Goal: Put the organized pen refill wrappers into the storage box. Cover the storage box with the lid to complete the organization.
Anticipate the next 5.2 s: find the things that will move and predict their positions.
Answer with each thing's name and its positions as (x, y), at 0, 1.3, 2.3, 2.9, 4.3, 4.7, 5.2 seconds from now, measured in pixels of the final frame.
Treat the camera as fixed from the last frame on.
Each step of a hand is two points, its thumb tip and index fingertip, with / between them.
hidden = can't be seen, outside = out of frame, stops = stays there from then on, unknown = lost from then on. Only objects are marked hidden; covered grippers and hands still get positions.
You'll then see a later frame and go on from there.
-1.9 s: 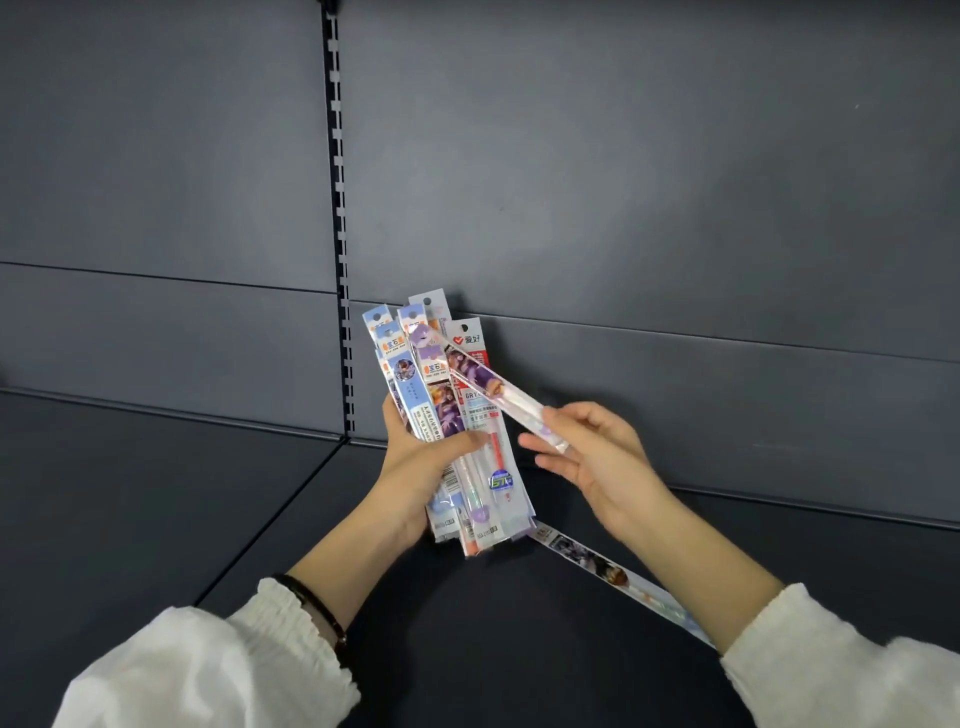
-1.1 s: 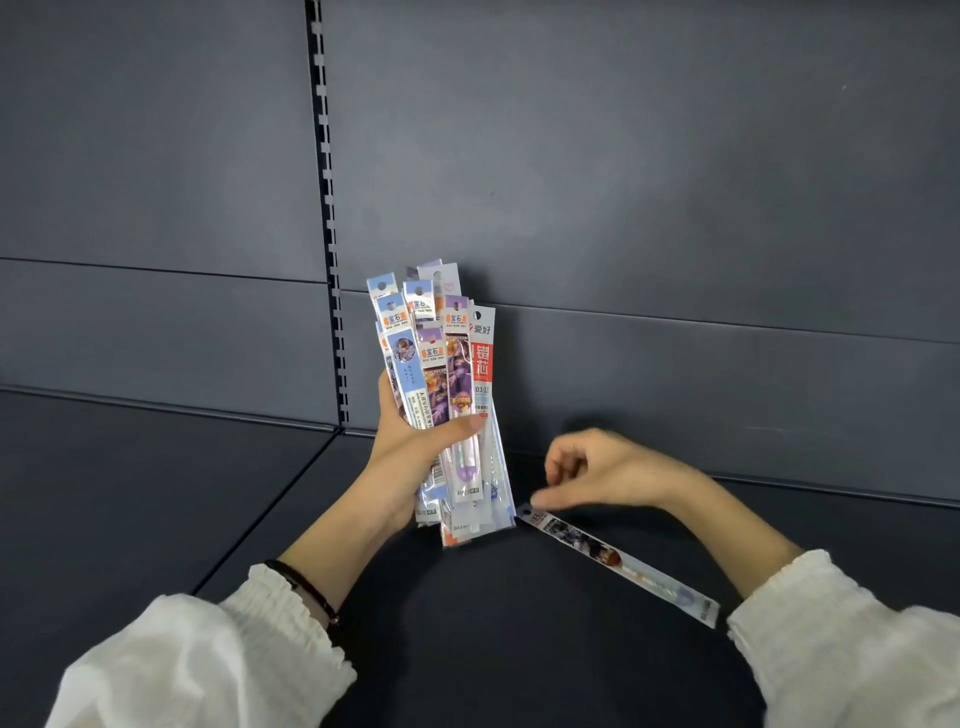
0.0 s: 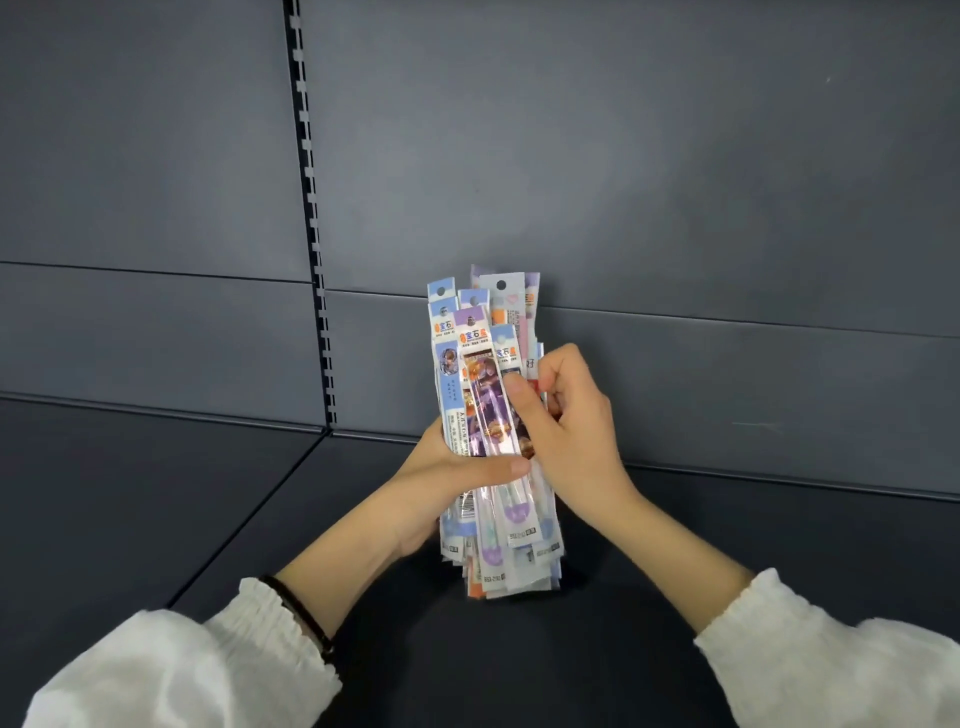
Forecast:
bundle of pen refill packets: (492, 435) (507, 420) (368, 444) outside outside outside outside
left hand: (529, 473)/(523, 414) (541, 501)/(527, 405) (398, 506)/(416, 449) outside outside outside outside
right hand: (505, 377)/(536, 396) (460, 411)/(527, 321) (348, 375)/(424, 281) outside outside outside outside

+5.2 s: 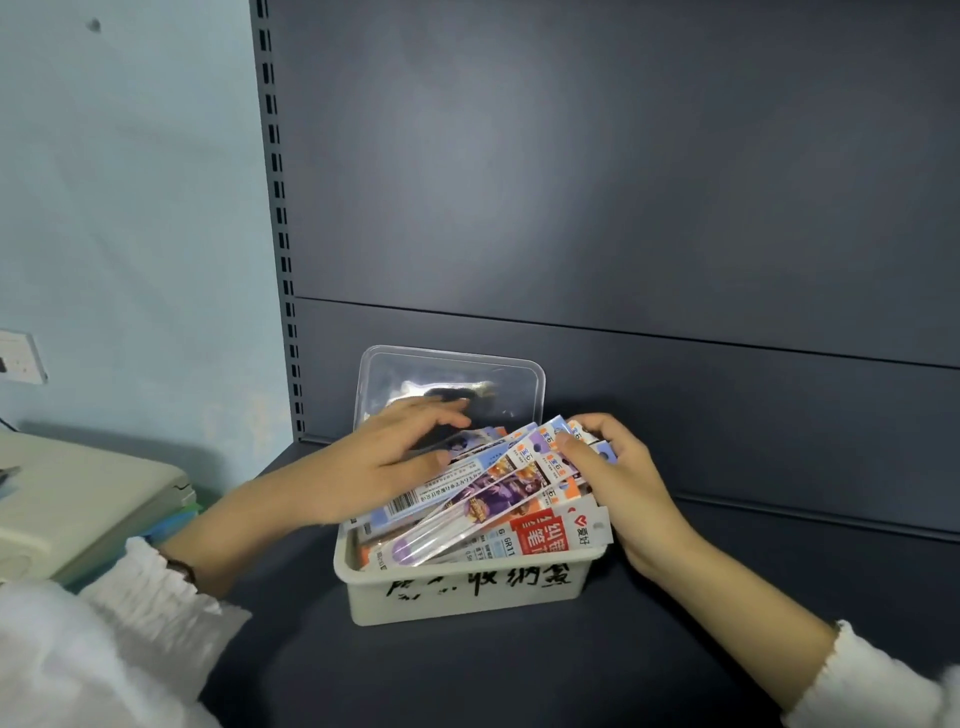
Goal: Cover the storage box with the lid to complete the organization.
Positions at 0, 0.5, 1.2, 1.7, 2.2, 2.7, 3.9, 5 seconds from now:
bundle of pen refill packets: (483, 503) (473, 507) (414, 517) (424, 508) (409, 517) (420, 526) (406, 518) (419, 517)
left hand: (450, 454)/(478, 423) (454, 532)/(496, 430) (357, 476)/(398, 424) (367, 525)/(415, 463) (378, 529)/(437, 471) (384, 555)/(443, 527) (340, 448)/(359, 432) (327, 391)/(355, 391)
right hand: (556, 436)/(555, 433) (538, 430)/(515, 455) (501, 449)/(471, 448) (513, 421)/(464, 435) (519, 427)/(504, 406) (504, 428)/(463, 400) (463, 502)/(460, 454) (522, 413)/(522, 395)

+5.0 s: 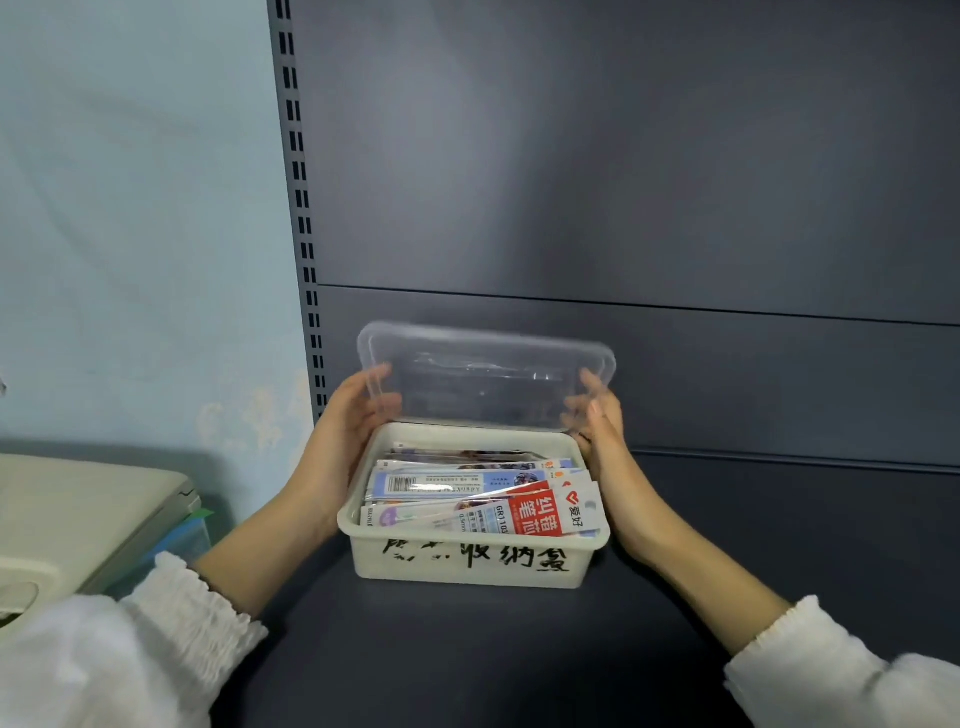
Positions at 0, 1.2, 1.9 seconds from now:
clear plastic lid: (486, 377) (479, 477) (481, 471)
left hand: (382, 378)/(411, 375) (407, 427)/(406, 403) (394, 414)/(392, 410)
right hand: (590, 385)/(571, 369) (557, 418)/(547, 416) (588, 414)/(562, 421)

